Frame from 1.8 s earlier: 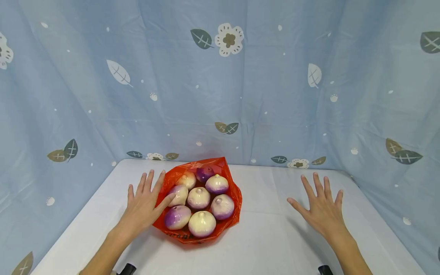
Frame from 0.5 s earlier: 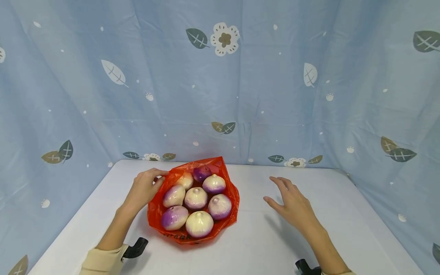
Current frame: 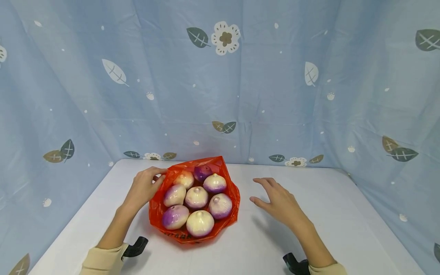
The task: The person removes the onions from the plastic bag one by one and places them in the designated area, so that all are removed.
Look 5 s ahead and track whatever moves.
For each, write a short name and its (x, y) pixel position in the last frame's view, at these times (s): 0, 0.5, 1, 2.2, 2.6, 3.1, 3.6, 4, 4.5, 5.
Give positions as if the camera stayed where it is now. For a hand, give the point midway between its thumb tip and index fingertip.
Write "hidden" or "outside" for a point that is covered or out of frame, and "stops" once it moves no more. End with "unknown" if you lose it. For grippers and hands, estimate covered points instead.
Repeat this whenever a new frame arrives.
purple and white onion: (220, 206) (220, 206) (220, 206) (220, 206) (220, 206) (220, 206) (220, 204) (221, 203) (224, 199) (234, 188)
right hand: (251, 191) (238, 197) (226, 203) (217, 209) (218, 210) (218, 209) (219, 207) (220, 206) (223, 202) (234, 191)

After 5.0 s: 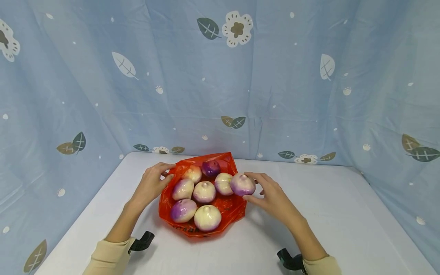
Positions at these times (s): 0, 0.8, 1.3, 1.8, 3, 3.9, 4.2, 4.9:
purple and white onion: (243, 185) (255, 178) (259, 176) (263, 178) (266, 178) stops
right hand: (243, 188) (255, 180) (259, 178) (264, 179) (268, 180) (267, 175) (262, 176) (247, 183)

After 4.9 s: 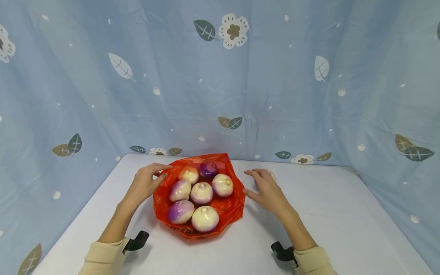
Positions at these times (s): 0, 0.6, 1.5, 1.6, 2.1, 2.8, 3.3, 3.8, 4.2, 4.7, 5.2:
white onion with purple base: (222, 185) (222, 185) (222, 185) (222, 185) (223, 186) (223, 186) (223, 186) (225, 185) (226, 183) (233, 179) (250, 173)
right hand: (244, 184) (226, 184) (222, 189) (222, 189) (224, 189) (223, 190) (223, 188) (224, 188) (225, 186) (233, 182) (251, 176)

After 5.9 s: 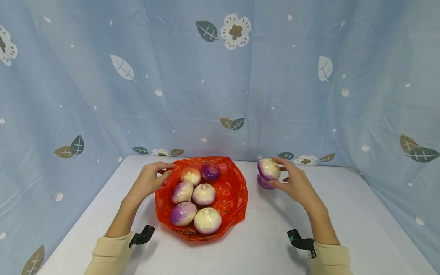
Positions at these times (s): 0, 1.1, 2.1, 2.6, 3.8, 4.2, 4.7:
white onion with purple base: (269, 170) (287, 171) (291, 178) stops
right hand: (271, 172) (290, 174) (293, 180) (293, 182) (293, 182) (292, 179) (287, 176)

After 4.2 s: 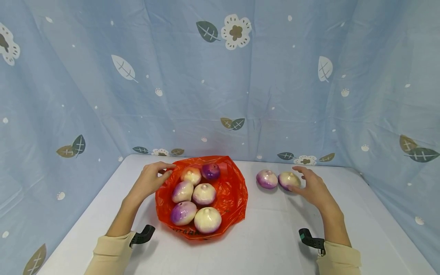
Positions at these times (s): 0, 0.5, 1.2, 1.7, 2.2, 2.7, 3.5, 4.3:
right hand: (292, 179) (287, 176) (272, 178) (258, 183) (247, 189) (228, 202) (211, 228) (207, 224)

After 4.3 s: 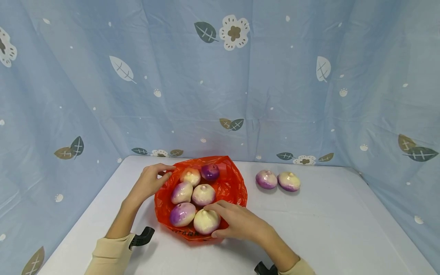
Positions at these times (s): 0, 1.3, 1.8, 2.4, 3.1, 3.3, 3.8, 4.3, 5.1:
large mostly white onion: (207, 221) (209, 219) (214, 212) (226, 201) (249, 190) (255, 188) (274, 185) (287, 182) (307, 178)
right hand: (206, 225) (206, 222) (212, 215) (226, 205) (250, 195) (256, 192) (277, 189) (290, 185) (311, 182)

